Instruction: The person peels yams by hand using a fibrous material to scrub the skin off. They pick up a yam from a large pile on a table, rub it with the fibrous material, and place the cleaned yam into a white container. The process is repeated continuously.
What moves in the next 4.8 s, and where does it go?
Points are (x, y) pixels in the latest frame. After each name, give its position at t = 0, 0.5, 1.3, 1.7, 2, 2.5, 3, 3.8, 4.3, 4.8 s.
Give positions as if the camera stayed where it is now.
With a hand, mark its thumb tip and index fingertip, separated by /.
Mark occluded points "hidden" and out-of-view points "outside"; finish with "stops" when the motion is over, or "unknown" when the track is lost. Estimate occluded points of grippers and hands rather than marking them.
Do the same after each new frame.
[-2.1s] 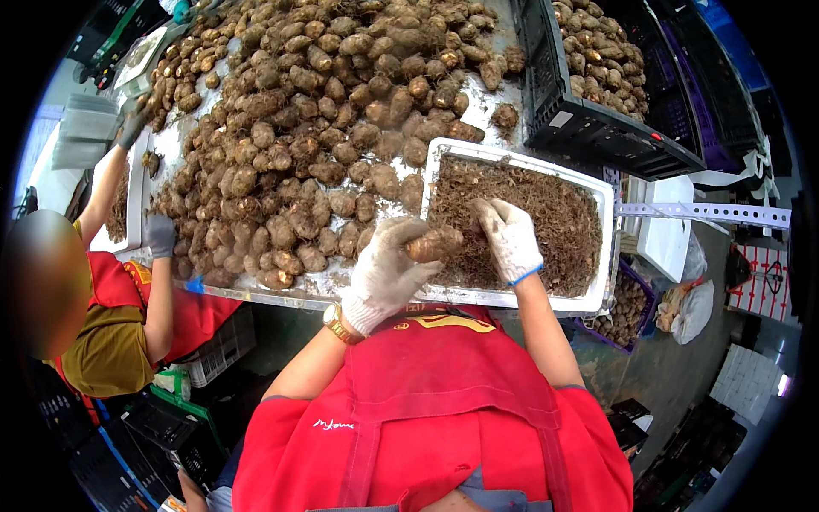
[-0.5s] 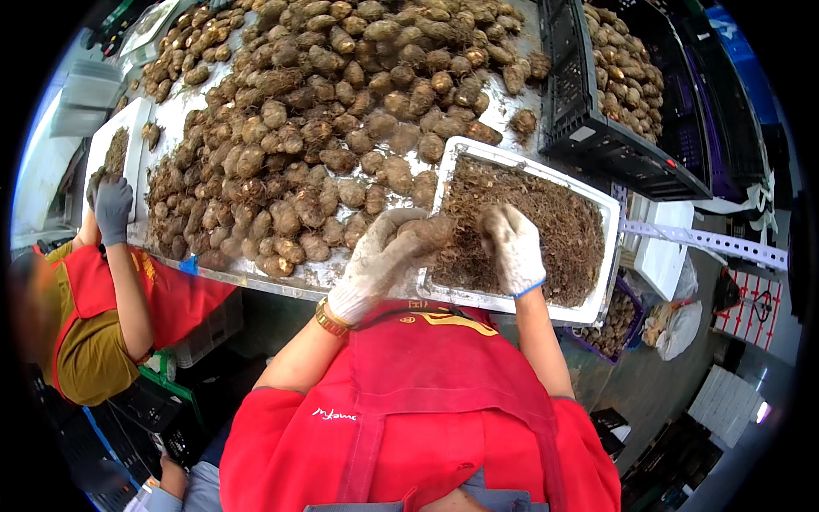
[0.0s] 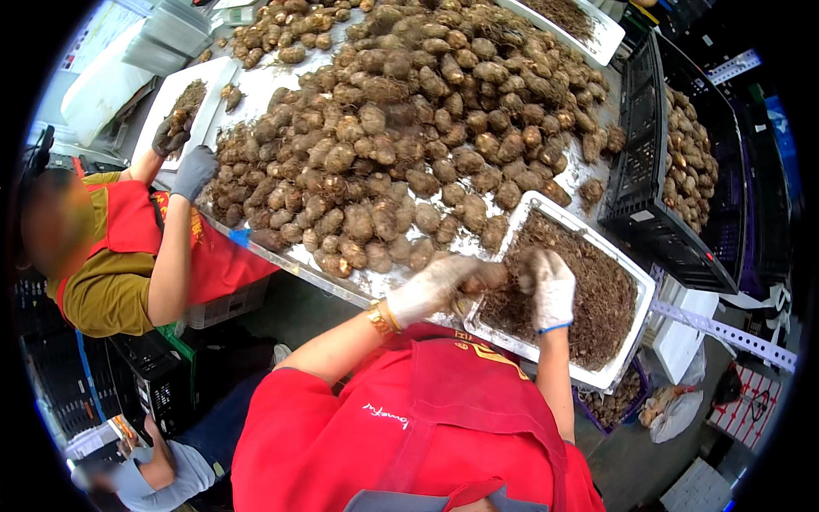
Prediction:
hairy oval yam: (472, 211) (472, 211) (483, 220) (500, 252) (496, 256) (495, 263) (498, 269) (502, 269) (518, 270) (506, 274)
left hand: (457, 275)/(476, 261) (398, 117)/(405, 121) (492, 221)/(489, 200) (485, 222)/(517, 229) (477, 226)/(510, 241) (505, 251)/(507, 251) (508, 259)/(502, 243) (515, 262)/(511, 239) (521, 266)/(513, 237) (512, 289)/(520, 263)
right hand: (536, 258)/(529, 258) (515, 293)/(509, 290) (516, 290)/(523, 274) (502, 286)/(535, 242) (503, 287)/(525, 248) (521, 255)/(524, 241) (532, 244)/(536, 228) (530, 287)/(532, 277) (547, 285)/(550, 269) (528, 287)/(531, 280)

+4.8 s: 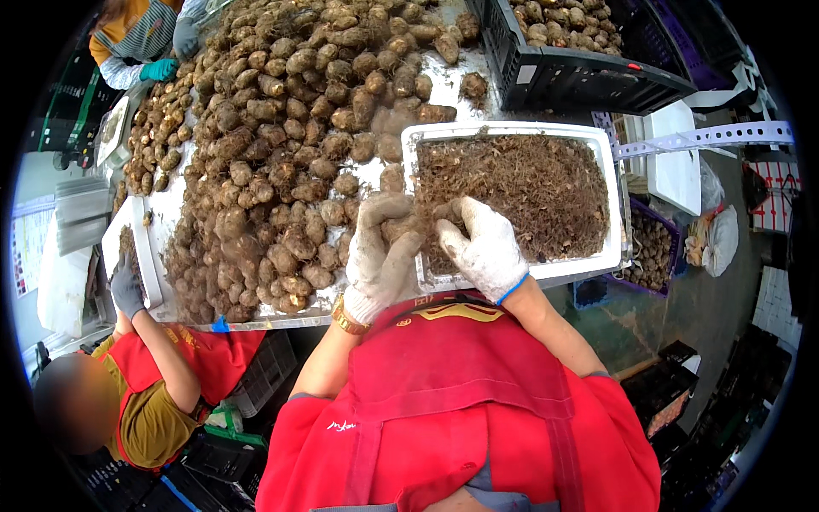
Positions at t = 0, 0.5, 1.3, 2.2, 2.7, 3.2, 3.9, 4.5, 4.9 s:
hairy oval yam: (402, 228) (415, 226) (411, 226) (412, 209) (409, 216) (418, 208) (412, 212) stops
left hand: (416, 238)/(405, 210) (414, 229)/(411, 203) (379, 205)/(408, 193) (400, 189)/(411, 187) (397, 190)/(420, 185) (418, 198)/(422, 175) (399, 207)/(386, 184) (405, 199)/(404, 179) (400, 199)/(409, 184)
right hand: (441, 223)/(445, 213) (448, 229)/(447, 209) (451, 228)/(447, 196) (427, 208)/(421, 177) (412, 209)/(402, 169) (440, 178)/(423, 174) (442, 208)/(445, 200) (436, 209)/(442, 197) (454, 225)/(455, 202)

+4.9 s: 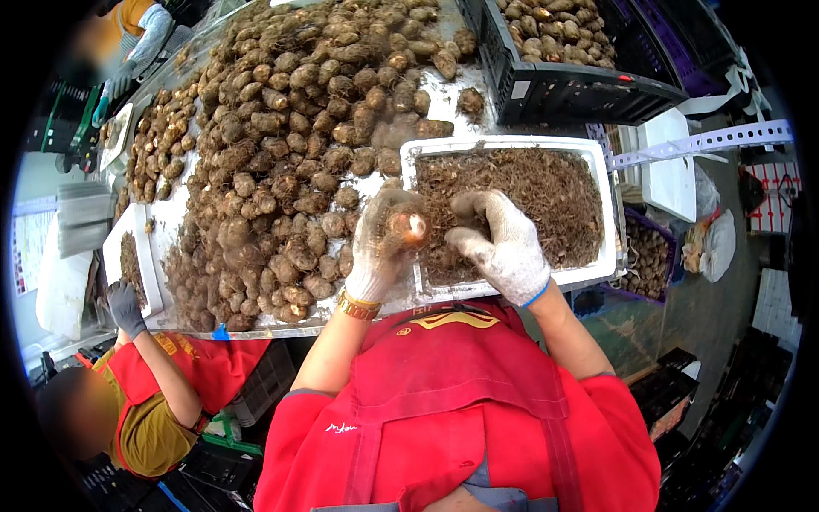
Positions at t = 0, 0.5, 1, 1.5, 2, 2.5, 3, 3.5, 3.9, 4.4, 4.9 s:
hairy oval yam: (407, 227) (407, 246) (409, 212) (421, 240) (441, 245) (428, 230) (415, 210) (322, 207) hidden hidden hidden
small brown yam: (356, 224) (356, 224) (356, 224) (356, 224) (356, 224) (356, 224) (356, 224) (356, 224) (356, 224) (359, 232) (376, 225)
left hand: (399, 212)/(407, 197) (388, 216)/(423, 203) (378, 202)/(412, 190) (405, 213)/(424, 205) (442, 240)/(437, 210) (414, 205)/(434, 201) (389, 195)/(406, 181) (302, 191)/(316, 185) (216, 146)/(221, 146) (363, 232)/(363, 217) (362, 223)/(384, 210)
right hand: (450, 236)/(450, 215) (453, 216)/(444, 201) (453, 219)/(456, 185) (435, 221)/(438, 206) (439, 212)/(432, 227) (449, 224)/(452, 199) (459, 213)/(455, 199) (465, 223)/(467, 215) (457, 241)/(457, 228) (448, 258)/(447, 246) (437, 229)/(432, 212)

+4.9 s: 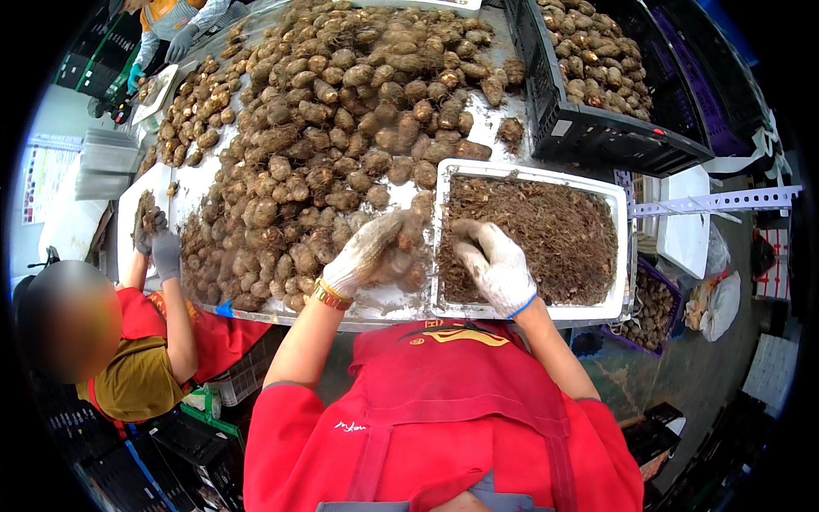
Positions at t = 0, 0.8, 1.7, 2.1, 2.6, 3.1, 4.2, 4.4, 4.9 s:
small brown yam: (408, 232) (443, 240) (469, 220) (482, 233) (493, 241) (488, 245) (323, 214) hidden hidden
left hand: (394, 227)/(417, 219) (446, 251)/(439, 239) (459, 244)/(461, 228) (462, 242)/(469, 231) (473, 233)/(470, 244) (466, 241)/(467, 212) (318, 191)/(327, 186) (241, 159)/(250, 156) (424, 293)/(421, 268)
right hand: (465, 247)/(462, 230) (448, 233)/(439, 220) (474, 225)/(469, 210) (477, 219)/(483, 194) (503, 225)/(502, 197) (506, 210)/(474, 213) (486, 238)/(482, 229) (485, 245)/(478, 239) (471, 258)/(465, 250)

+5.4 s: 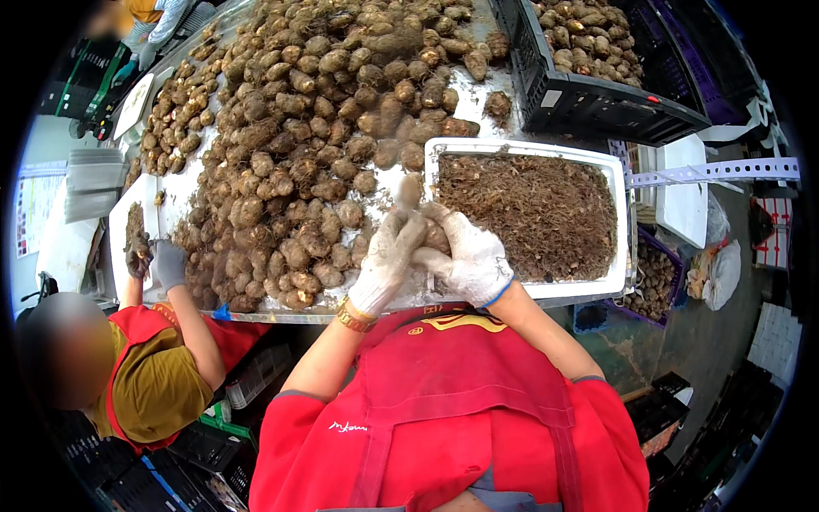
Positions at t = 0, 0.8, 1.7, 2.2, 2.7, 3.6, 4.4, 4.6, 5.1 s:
reddish-brown hairy yam: (433, 238) (523, 232) (483, 208) (492, 221) (496, 223) (477, 236) (465, 227) (465, 239) (462, 246)
left hand: (419, 220)/(421, 220) (485, 206)/(488, 192) (482, 226)/(478, 212) (477, 202)/(484, 219) (487, 240)/(486, 205) (480, 254)/(473, 207) (462, 219)/(466, 213) (443, 225)/(460, 230) (442, 222)/(462, 214)
right hand: (419, 260)/(432, 211) (560, 219)/(514, 201) (483, 218)/(487, 173) (500, 204)/(502, 179) (519, 202)/(487, 198) (498, 229)/(506, 209) (482, 227)/(478, 214) (492, 219)/(488, 213) (464, 238)/(459, 216)

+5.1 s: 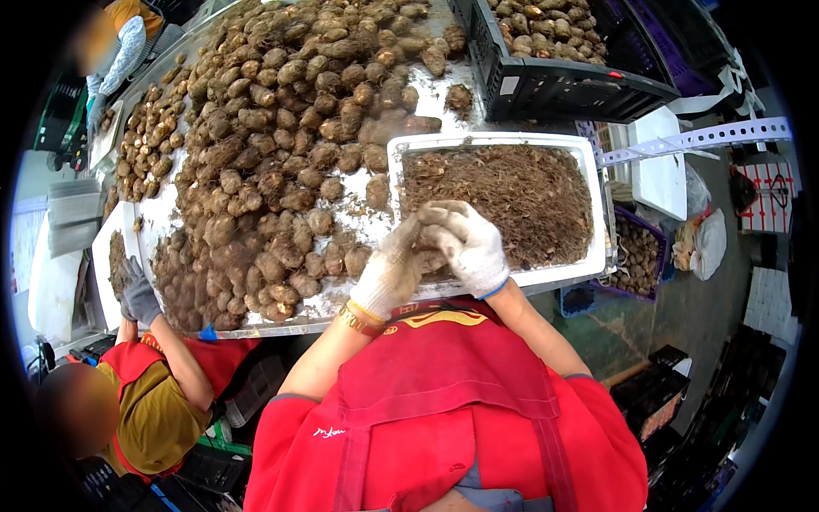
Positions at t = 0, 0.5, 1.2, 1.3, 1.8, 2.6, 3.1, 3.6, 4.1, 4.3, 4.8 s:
round brown yam: (358, 260) (358, 260) (358, 260) (358, 260) (354, 222) (447, 218) (457, 226) (496, 232) (490, 229) (467, 226) (461, 233)
left hand: (408, 220)/(428, 211) (404, 216)/(438, 224) (287, 179)/(292, 180) (338, 216)/(333, 209) (368, 223)/(349, 214) (420, 202)/(428, 198) (433, 231)/(434, 212) (464, 217)/(460, 212) (456, 226)/(450, 195) (476, 256)/(465, 199) (468, 256)/(453, 205)
right hand: (431, 234)/(424, 213) (437, 231)/(431, 209) (459, 235)/(454, 228) (458, 240)/(453, 230) (433, 248)/(430, 238) (468, 224)/(447, 198) (483, 221)/(450, 217) (502, 233)/(505, 204) (526, 207)/(478, 208) (499, 209)/(466, 205) (475, 214)/(477, 201)

